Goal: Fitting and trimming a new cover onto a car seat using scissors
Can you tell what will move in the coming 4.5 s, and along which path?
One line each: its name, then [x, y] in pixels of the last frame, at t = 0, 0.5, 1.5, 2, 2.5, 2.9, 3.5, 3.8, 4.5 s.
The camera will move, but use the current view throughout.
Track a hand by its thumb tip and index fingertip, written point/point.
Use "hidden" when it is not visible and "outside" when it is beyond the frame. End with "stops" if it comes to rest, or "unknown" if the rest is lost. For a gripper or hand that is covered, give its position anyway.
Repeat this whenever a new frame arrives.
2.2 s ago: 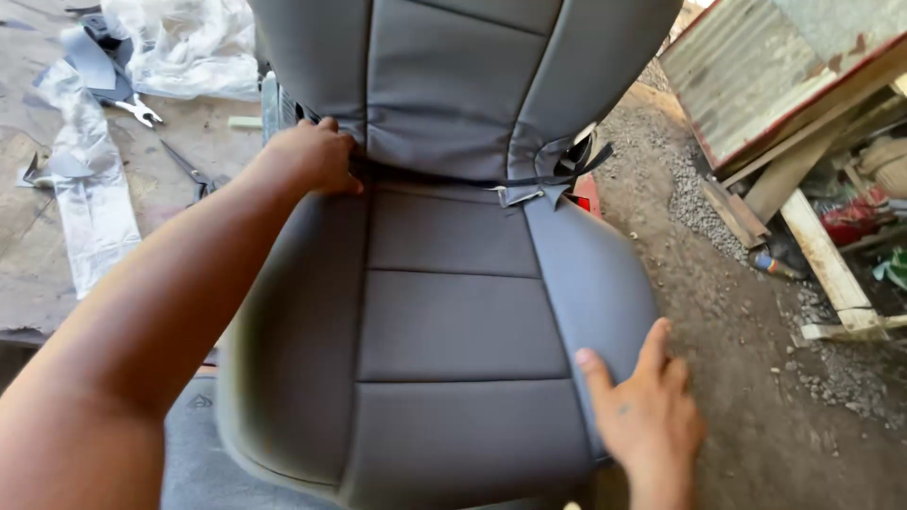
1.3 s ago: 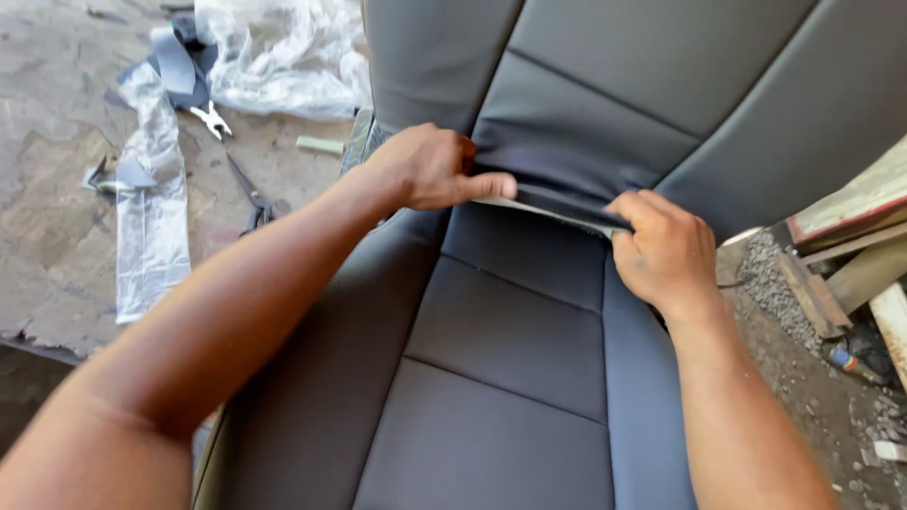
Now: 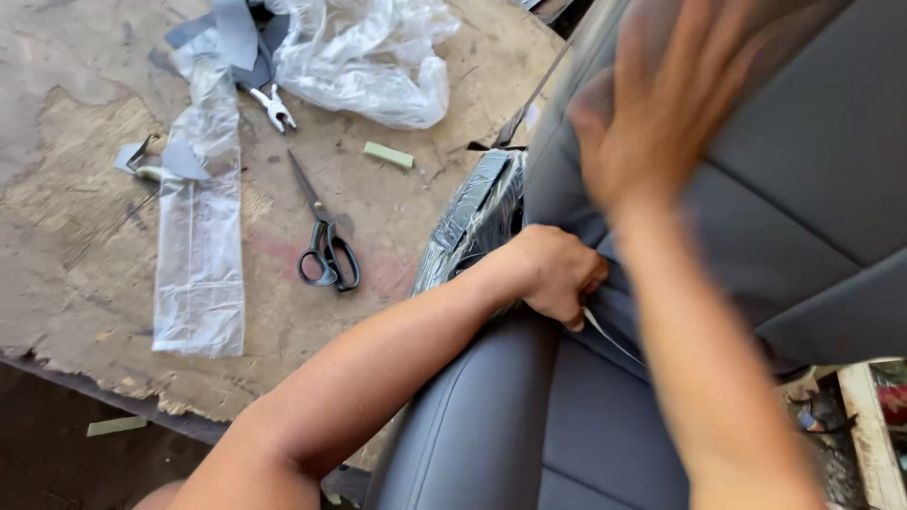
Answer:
car seat with gray leather cover: [631, 333] [635, 347] [602, 327] [615, 335] [635, 340] [659, 336] [614, 327] [623, 304] [618, 292]
left hand: [567, 323]/[571, 292] [563, 327]/[556, 292] [541, 316]/[559, 268] [516, 304]/[516, 298] [521, 269]/[529, 208] [510, 304]/[520, 298] [551, 220]/[557, 221] [536, 230]/[541, 176] [520, 261]/[491, 183]
right hand: [566, 142]/[624, 76] [568, 17]/[615, 12] [641, 346]/[646, 305] [642, 350]/[645, 312] unknown

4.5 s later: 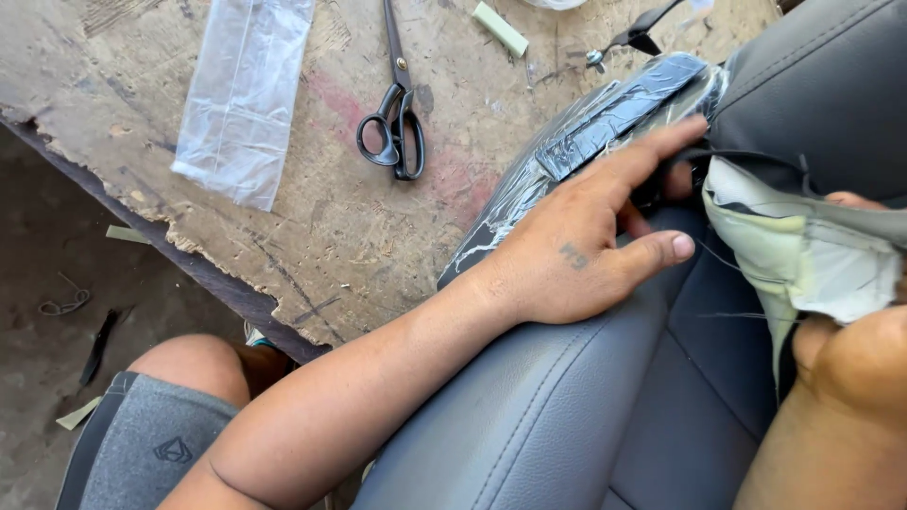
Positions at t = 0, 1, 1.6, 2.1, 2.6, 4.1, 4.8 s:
black-handled scissors: [400, 88] [400, 88] [408, 60] outside outside outside [509, 464]
car seat with gray leather cover: [730, 319] [721, 368] [747, 374] [747, 374] [740, 444] [771, 440] [755, 451]
left hand: [681, 241]/[702, 110] [474, 264]/[467, 251] [418, 125]/[401, 41] outside outside/[564, 502] [590, 495]/[598, 493] outside/[565, 509]
right hand: outside/[865, 210] [716, 325]/[727, 281] [825, 299]/[882, 265] outside outside outside outside/[512, 505]

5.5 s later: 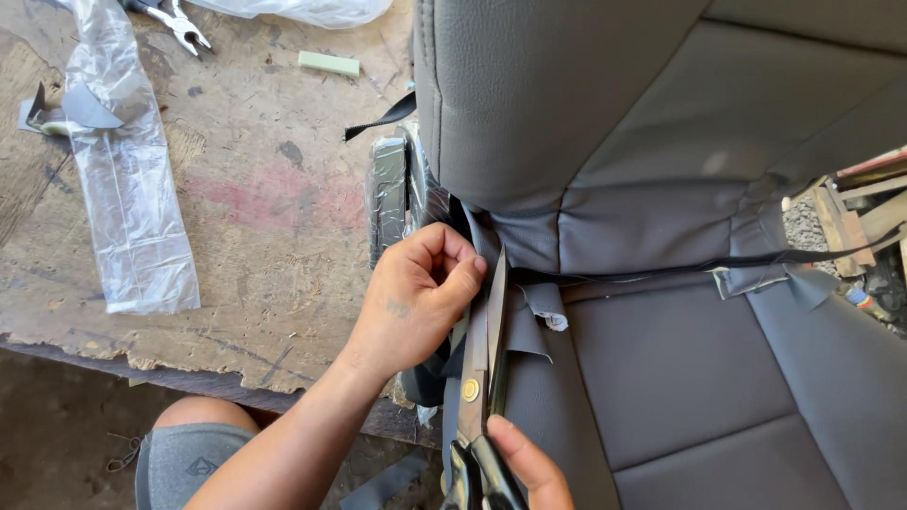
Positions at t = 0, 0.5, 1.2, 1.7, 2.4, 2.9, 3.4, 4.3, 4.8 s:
black-handled scissors: [473, 394] [462, 394] [474, 398] [455, 404] [460, 402] [500, 402] [556, 392] [621, 318] [790, 344]
car seat with gray leather cover: [638, 276] [634, 269] [636, 274] [633, 278] [633, 279] [637, 277] [642, 282] [668, 271] [649, 278]
left hand: [474, 264]/[471, 276] [457, 336]/[461, 326] [457, 369]/[471, 360] [478, 252]/[469, 274] [463, 255]/[454, 283] [463, 265]/[455, 292] [462, 275]/[449, 300] [477, 291]/[460, 314] [459, 237]/[410, 208]
right hand: [490, 479]/[487, 429] [489, 472]/[480, 428] [491, 487]/[486, 438] [474, 490]/[472, 445] [478, 493]/[481, 441] [538, 493]/[527, 442] [625, 474]/[596, 418] [727, 396]/[657, 314] unknown

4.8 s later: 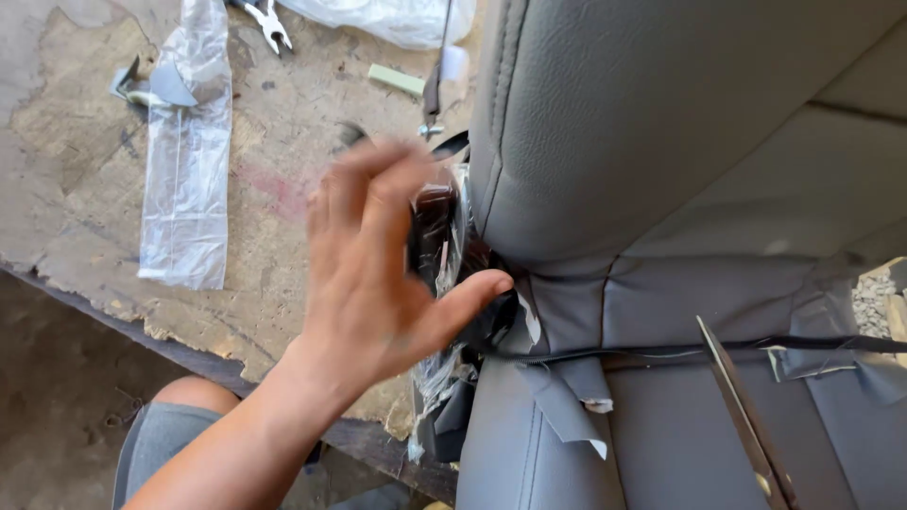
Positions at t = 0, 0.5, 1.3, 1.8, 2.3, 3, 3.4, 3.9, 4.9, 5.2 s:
black-handled scissors: [841, 461] outside outside outside outside outside outside outside outside outside
car seat with gray leather cover: [687, 350] [687, 350] [709, 396] [703, 418] [703, 418] [715, 344] [700, 332] [736, 382] [723, 371] [699, 365]
left hand: [491, 279]/[447, 243] [575, 389]/[537, 311] [328, 506]/[357, 474] unknown

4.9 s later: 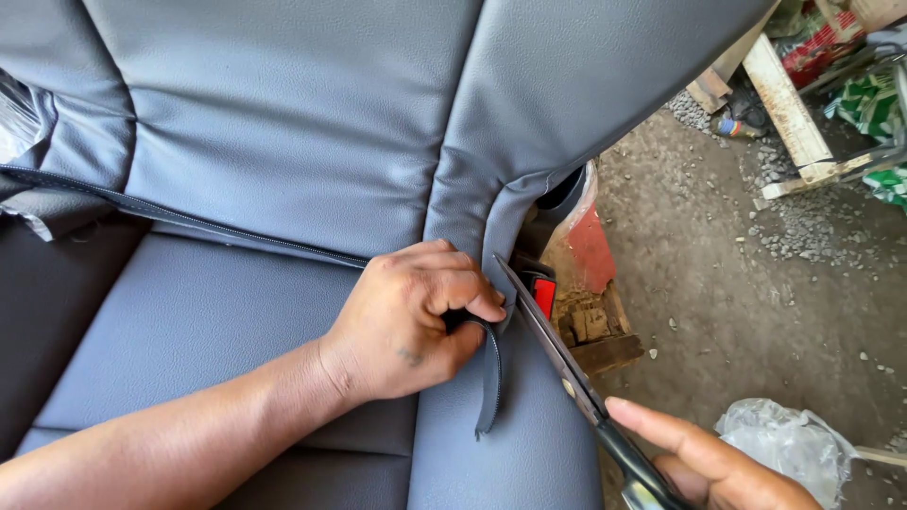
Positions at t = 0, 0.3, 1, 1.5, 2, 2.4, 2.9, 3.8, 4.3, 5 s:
black-handled scissors: [578, 390] [544, 390] [450, 424] [472, 426] [672, 421] [663, 394] [607, 335] [602, 289] [631, 303] [576, 361]
car seat with gray leather cover: [276, 244] [262, 252] [207, 267] [217, 270] [271, 290] [302, 257] [355, 253] [306, 229] [307, 227] [296, 242]
left hand: [470, 318]/[484, 316] [459, 327]/[474, 323] [417, 336]/[422, 333] [416, 323]/[417, 319] [510, 267]/[497, 274] [438, 277]/[455, 249] [497, 253]/[498, 248] [479, 273]/[486, 266] [460, 241]/[466, 234] [455, 213]/[445, 216]
right hand: [658, 493]/[608, 412] outside/[569, 414] outside/[465, 418] outside/[510, 432] outside/[682, 437] [721, 503]/[665, 402] [668, 405]/[609, 331] [674, 367]/[610, 287] [708, 383]/[644, 309] [735, 404]/[581, 360]

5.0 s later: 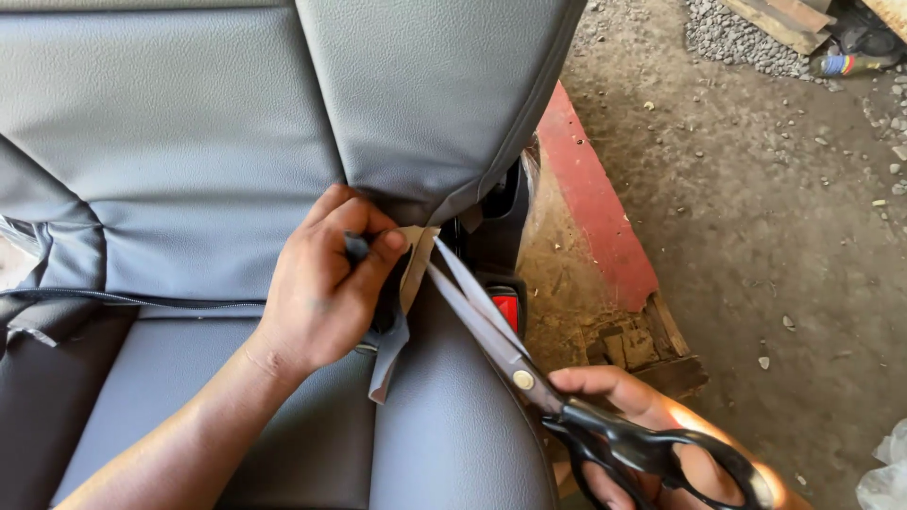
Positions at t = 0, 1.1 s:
black-handled scissors: [536, 388] [623, 380]
left hand: [392, 242]/[387, 245] [402, 403]/[383, 370]
right hand: [703, 454]/[562, 378] [721, 463]/[668, 402]

